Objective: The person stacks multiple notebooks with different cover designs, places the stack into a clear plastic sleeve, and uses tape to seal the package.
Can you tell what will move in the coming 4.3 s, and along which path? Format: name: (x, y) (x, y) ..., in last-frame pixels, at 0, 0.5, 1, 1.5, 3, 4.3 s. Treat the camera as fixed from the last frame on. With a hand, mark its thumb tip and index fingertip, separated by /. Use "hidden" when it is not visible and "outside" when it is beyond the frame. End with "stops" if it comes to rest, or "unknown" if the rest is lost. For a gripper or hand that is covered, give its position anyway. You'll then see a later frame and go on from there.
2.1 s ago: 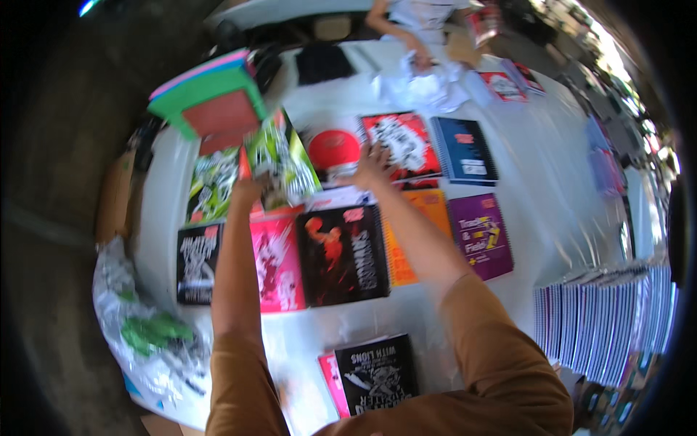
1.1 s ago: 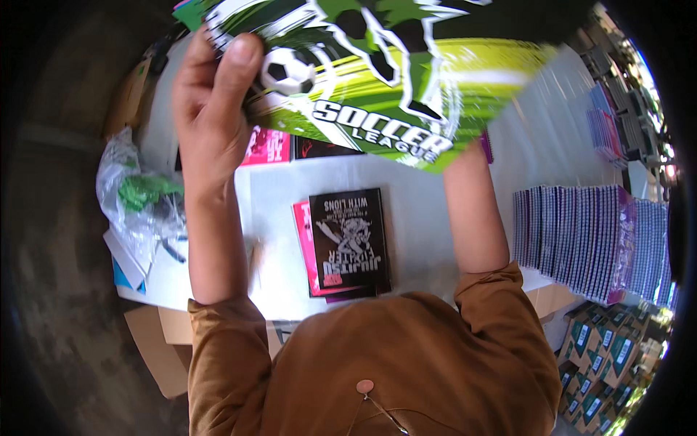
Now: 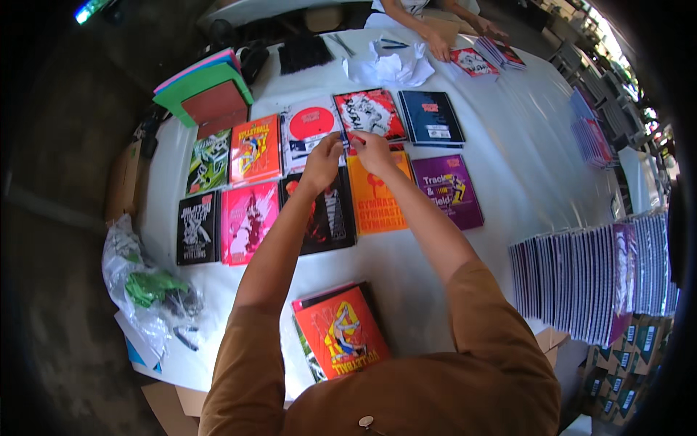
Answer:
white and navy notebook with red circle: (311, 131) (315, 127) (313, 133) (360, 283) (194, 292) hidden
red and black splatter notebook: (369, 114) (375, 116) (377, 116) (426, 219) (492, 240) (346, 326)
left hand: (336, 143)/(333, 134) (351, 147)/(314, 129) (337, 143)/(326, 136) (380, 236)/(368, 215) (143, 357)/(138, 320) (352, 353)/(333, 327)
right hand: (348, 144)/(355, 133) (358, 145)/(367, 140) (360, 136)/(363, 132) (417, 213)/(415, 189) (601, 320)/(611, 277) (450, 141)/(459, 143)

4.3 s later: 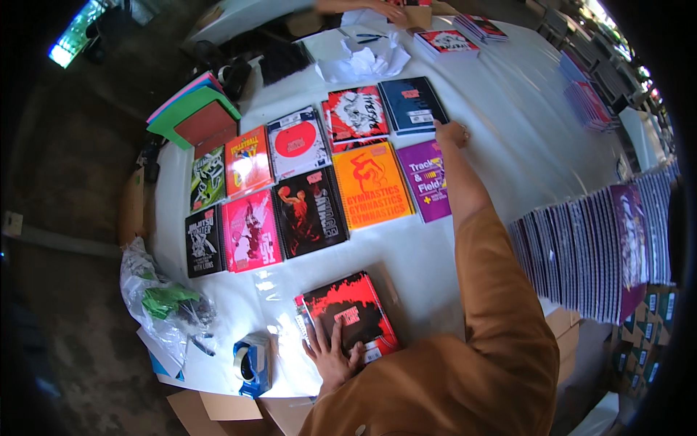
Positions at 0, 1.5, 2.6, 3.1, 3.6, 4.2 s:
dark blue spiral notebook: (414, 105) (355, 377) (355, 334) (359, 328) (359, 333) (359, 333)
left hand: (360, 344)/(338, 320) (322, 389)/(295, 335) (352, 359)/(336, 334) (339, 338)/(318, 331) (312, 335)/(298, 320) (296, 331)/(292, 327)
right hand: (441, 123)/(451, 124) (377, 379)/(394, 323) (376, 354)/(386, 323) (385, 322)/(405, 314) (422, 306)/(426, 288) (449, 294)/(461, 281)

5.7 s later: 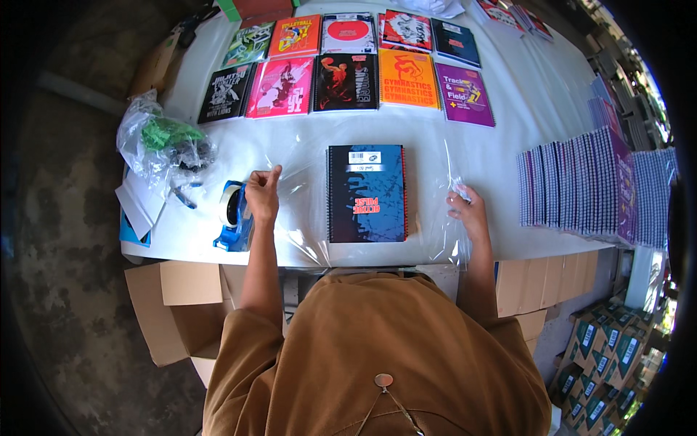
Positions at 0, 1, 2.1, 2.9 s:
left hand: (278, 169)/(272, 174) (281, 186)/(285, 197) (347, 189)/(348, 193) (350, 213)/(330, 191)
right hand: (453, 193)/(455, 187) (449, 200)/(450, 194) (353, 198)/(353, 193) (356, 198)/(358, 192)

